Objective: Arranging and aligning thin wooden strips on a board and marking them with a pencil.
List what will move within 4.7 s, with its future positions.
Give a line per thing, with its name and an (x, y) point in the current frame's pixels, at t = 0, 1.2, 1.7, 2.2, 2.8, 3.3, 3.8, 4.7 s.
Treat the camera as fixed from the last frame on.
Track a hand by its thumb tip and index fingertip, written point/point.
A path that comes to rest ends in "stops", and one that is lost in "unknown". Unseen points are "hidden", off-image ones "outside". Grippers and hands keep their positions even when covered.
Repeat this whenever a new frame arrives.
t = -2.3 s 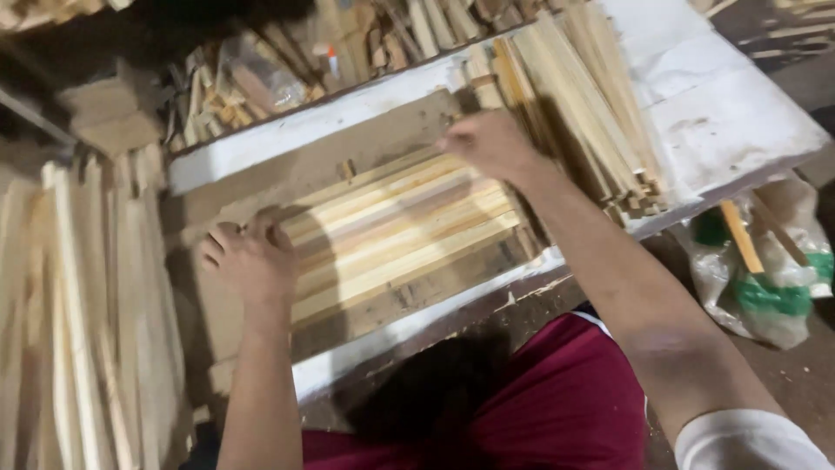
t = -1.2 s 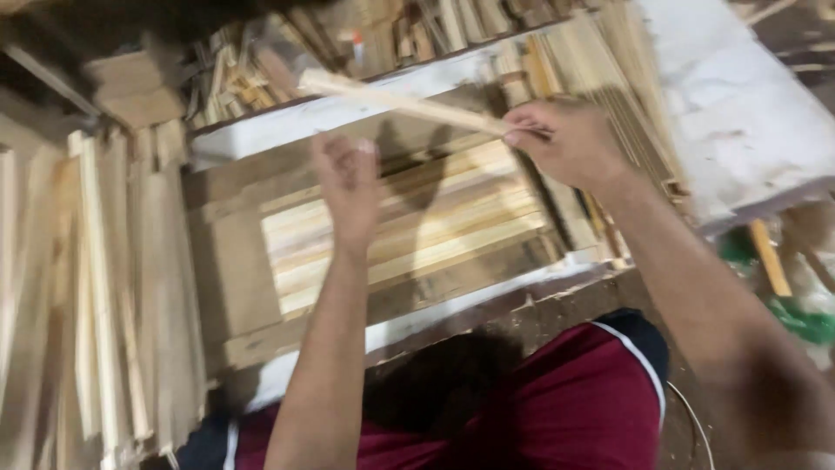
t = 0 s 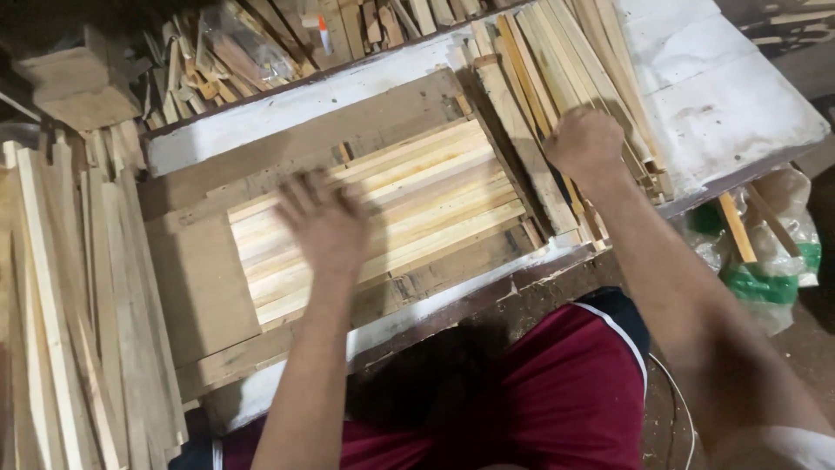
flat wooden straightedge with end block: (524, 146) (524, 146) (524, 146) (477, 138) (326, 242) (340, 240) (349, 226) (357, 224)
black pencil: hidden (546, 142) (543, 133) (534, 132) (395, 295) (428, 309) (453, 267) (383, 157)
left hand: (351, 193)/(313, 178) (410, 179)/(371, 157) (412, 179)/(373, 156) (368, 176)/(338, 149) (314, 185)/(314, 186) (335, 186)/(317, 158) (337, 184)/(316, 154) (356, 196)/(318, 151)
right hand: (550, 137)/(560, 137) (565, 155)/(574, 148) (540, 159)/(550, 160) (509, 161)/(526, 181) (368, 316)/(388, 333) (397, 323)/(399, 334) (449, 282)/(450, 254) (360, 157)/(353, 158)

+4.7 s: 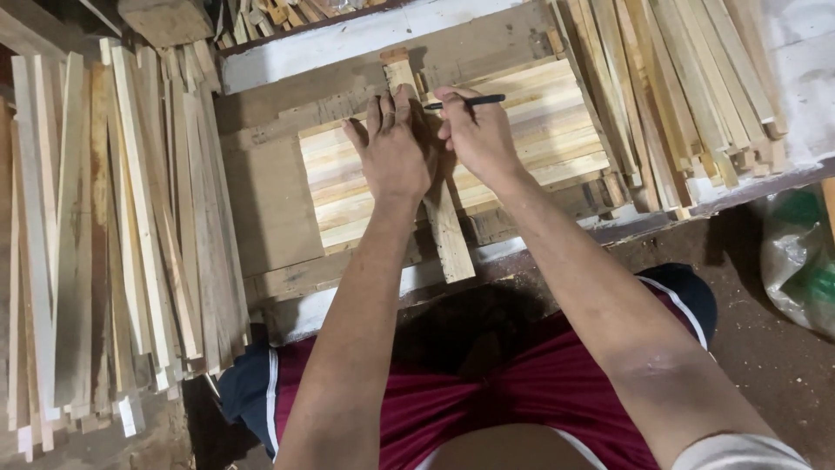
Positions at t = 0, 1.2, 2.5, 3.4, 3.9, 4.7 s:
flat wooden straightedge with end block: (432, 167) (427, 166) (428, 169) (435, 167) (435, 171) (476, 159)
black pencil: (466, 102) (568, 220) (556, 162) (492, 204) (481, 157) (513, 247)
left hand: (428, 143)/(397, 91) (415, 123)/(405, 86) (415, 127)/(400, 89) (421, 124)/(404, 90) (422, 125)/(405, 90) (443, 111)/(431, 77)
right hand: (444, 98)/(434, 100) (535, 217)/(515, 228) (527, 146)/(496, 163) (460, 191)/(451, 199) (457, 148)/(445, 146) (495, 260)/(502, 289)

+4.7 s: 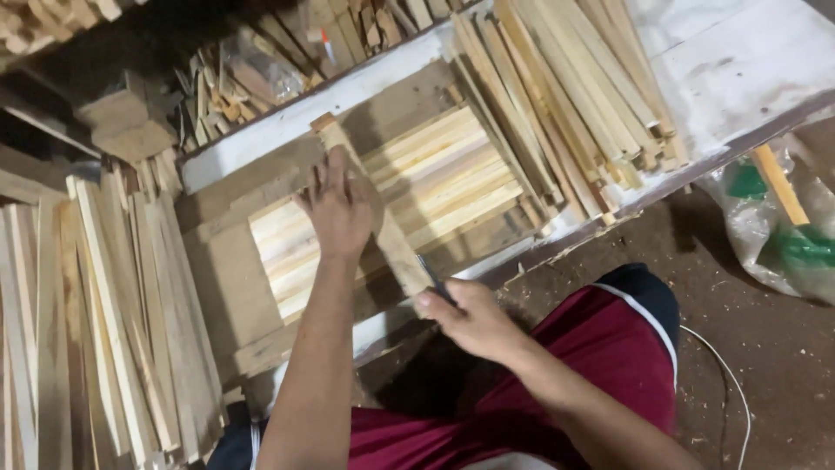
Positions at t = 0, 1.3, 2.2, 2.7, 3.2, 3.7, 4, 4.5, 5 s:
flat wooden straightedge with end block: (377, 214) (490, 162) (497, 161) (478, 144) (464, 122) stops
black pencil: (437, 283) (512, 92) (587, 185) (505, 173) hidden hidden hidden hidden hidden
thin pale wooden strip: (365, 161) (365, 161) (365, 161) (365, 161) (365, 161) (327, 183) (314, 184) (308, 176) (267, 191)
bundle of thin wooden strips: (378, 183) (378, 183) (378, 183) (378, 183) (355, 195) (352, 199) (335, 194) (342, 190) (303, 203)
left hand: (358, 173)/(343, 145) (508, 158)/(452, 100) (506, 157)/(456, 102) (345, 177)/(336, 171) (260, 219)/(242, 241) (230, 217)/(237, 237) (216, 222)/(222, 226) (213, 228)/(225, 243) (259, 218)/(278, 218)
right hand: (420, 299)/(436, 325) (488, 91)/(479, 111) (555, 179)/(540, 193) (505, 178)/(521, 172) (529, 136)/(540, 141) (417, 151)/(414, 124) (360, 215)/(340, 150) (364, 214)/(365, 161) (337, 236)/(310, 188)

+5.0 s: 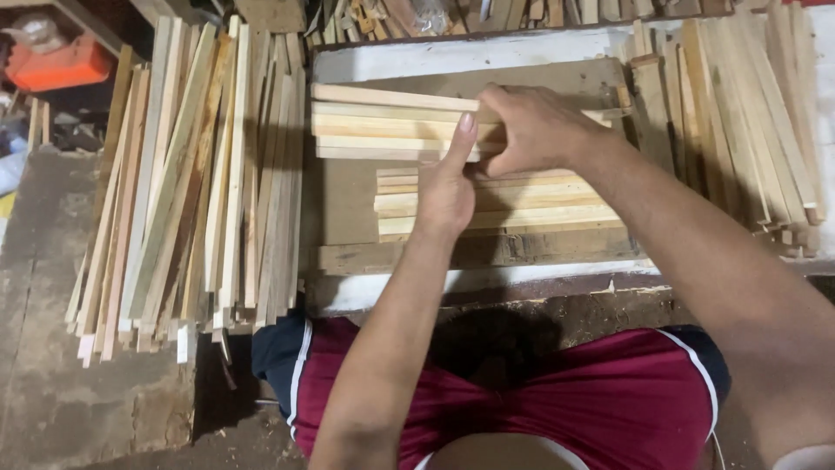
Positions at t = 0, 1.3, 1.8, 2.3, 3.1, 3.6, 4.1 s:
bundle of thin wooden strips: (459, 133) (407, 243) (405, 249) (411, 260) (385, 212) (171, 169) (192, 172)
bundle of thin wooden strips: (502, 202) (510, 191) (510, 191) (515, 192) (378, 189) (144, 165) (164, 167)
large pile of wooden strips: (193, 183) (193, 183) (193, 183) (193, 183) (193, 183) (193, 183) (276, 161)
left hand: (459, 127)/(434, 137) (397, 200)/(398, 201) (389, 208)/(393, 209) (398, 225)/(402, 221) (360, 121)/(374, 127) (199, 111)/(168, 120) (177, 118)/(171, 128)
right hand: (497, 178)/(490, 121) (499, 210)/(505, 165) (506, 229)/(497, 183) (514, 220)/(502, 197) (352, 222)/(370, 151) (172, 180)/(203, 215) (201, 179)/(207, 159)

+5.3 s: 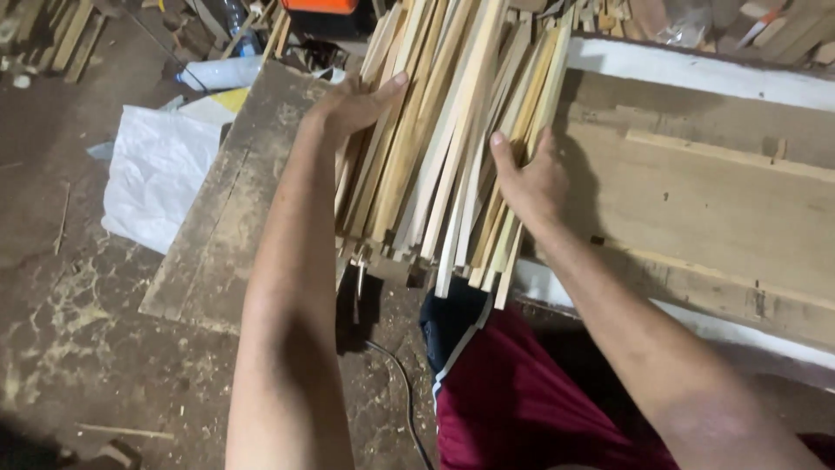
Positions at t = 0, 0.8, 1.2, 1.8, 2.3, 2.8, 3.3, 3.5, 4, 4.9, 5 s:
bundle of thin wooden strips: (391, 124) (370, 125) (356, 125) (365, 126) hidden hidden hidden hidden hidden hidden hidden
large pile of wooden strips: (450, 144) (425, 136) (412, 134) (419, 139) (428, 123) stops
thin whitish wooden strip: hidden hidden hidden hidden hidden hidden outside outside (652, 220) (639, 277) (643, 274)
left hand: (406, 76)/(352, 65) (355, 66)/(328, 82) (310, 56)/(303, 85) (372, 71)/(334, 56) (446, 96)/(405, 36) (747, 206)/(729, 184) outside outside/(832, 250) (599, 166)/(584, 156) (740, 294)/(708, 278) (803, 317)/(768, 294)
right hand: (502, 136)/(554, 125) (511, 147)/(537, 143) (516, 155)/(536, 145) (518, 169)/(533, 151) (546, 188)/(560, 174) outside outside outside (821, 289)/(824, 269) outside outside

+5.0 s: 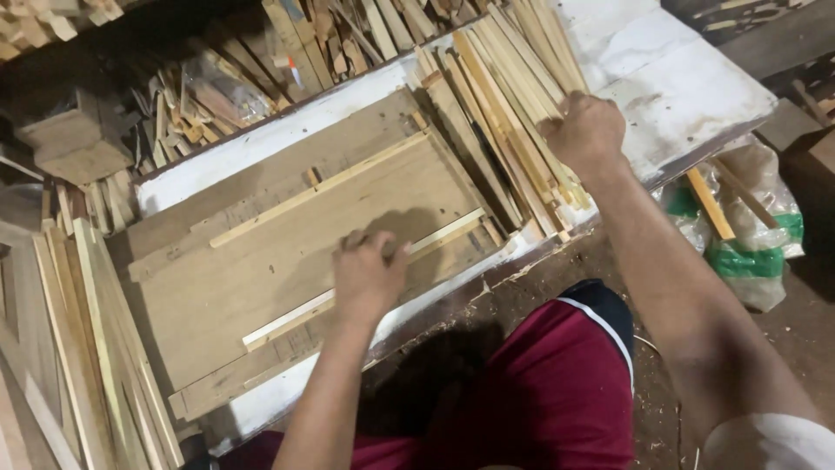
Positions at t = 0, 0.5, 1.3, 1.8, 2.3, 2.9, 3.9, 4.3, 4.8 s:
thin whitish wooden strip: (532, 104) (531, 104) (342, 267) (363, 267) stops
thin whitish wooden strip: hidden hidden hidden hidden (552, 91) (342, 223) (358, 260) stops
thin tan wooden strip: hidden hidden hidden hidden hidden hidden (564, 83) (572, 87) (399, 103)
left hand: (407, 249)/(392, 246) (431, 235)/(415, 227) (246, 298)/(243, 308) (331, 267)/(321, 280) (434, 224)/(420, 221) (237, 251)/(200, 235) (401, 241)/(391, 248) (415, 237)/(408, 241) (288, 223)/(263, 208)
right hand: (548, 132)/(563, 124) (547, 137)/(568, 130) (396, 232)/(399, 230) (508, 133)/(510, 134) (575, 119)/(595, 117) (410, 216)/(404, 203) (581, 107)/(590, 108) (585, 115)/(593, 122) (484, 147)/(480, 133)

